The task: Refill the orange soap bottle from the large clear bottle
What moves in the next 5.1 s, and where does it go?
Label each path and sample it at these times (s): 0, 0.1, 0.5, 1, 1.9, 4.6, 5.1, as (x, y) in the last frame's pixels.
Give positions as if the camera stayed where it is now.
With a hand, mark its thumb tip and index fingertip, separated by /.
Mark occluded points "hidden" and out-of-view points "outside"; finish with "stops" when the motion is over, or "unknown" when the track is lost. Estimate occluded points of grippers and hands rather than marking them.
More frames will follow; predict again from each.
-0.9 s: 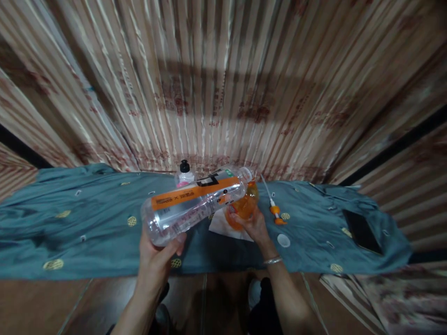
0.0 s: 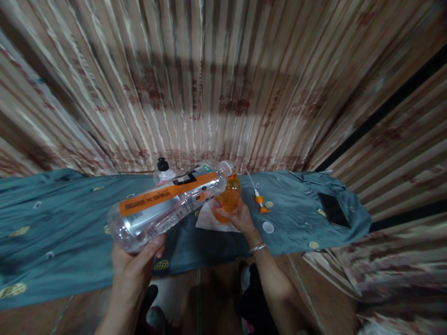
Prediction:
left hand: (168, 230)/(152, 212) (170, 231)/(155, 218) (172, 231)/(149, 219) (168, 233)/(143, 217) (169, 233)/(143, 221) (171, 237)/(140, 214) unknown
right hand: (216, 209)/(224, 194) (216, 209)/(223, 194) (216, 210)/(227, 192) (216, 213)/(231, 191) (244, 194)/(249, 197) (214, 208)/(224, 194) (215, 208)/(224, 194)

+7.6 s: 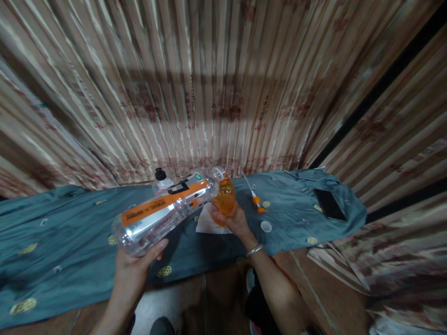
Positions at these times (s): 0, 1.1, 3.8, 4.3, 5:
left hand: (172, 239)/(155, 230) (168, 243)/(147, 245) (168, 243)/(151, 239) (166, 241)/(146, 244) (166, 240)/(149, 242)

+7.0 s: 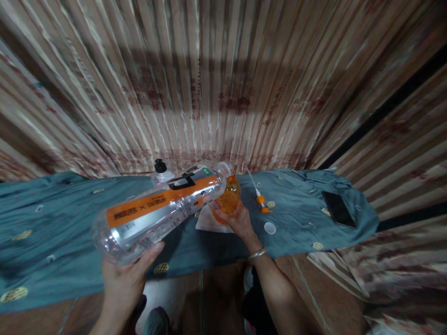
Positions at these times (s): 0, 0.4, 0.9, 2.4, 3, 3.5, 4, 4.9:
left hand: (165, 239)/(147, 238) (165, 240)/(149, 242) (165, 240)/(149, 237) (168, 238)/(152, 239) (169, 239)/(150, 235) (170, 236)/(149, 236) (167, 234)/(151, 238) (172, 239)/(155, 219)

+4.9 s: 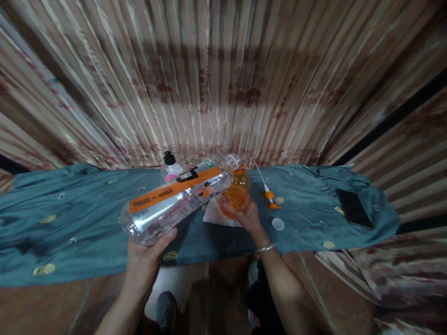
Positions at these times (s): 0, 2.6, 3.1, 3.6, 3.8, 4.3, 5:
left hand: (180, 229)/(165, 209) (176, 225)/(162, 217) (171, 222)/(161, 217) (178, 225)/(160, 216) (176, 225)/(159, 211) (176, 224)/(160, 213) (179, 226)/(161, 220)

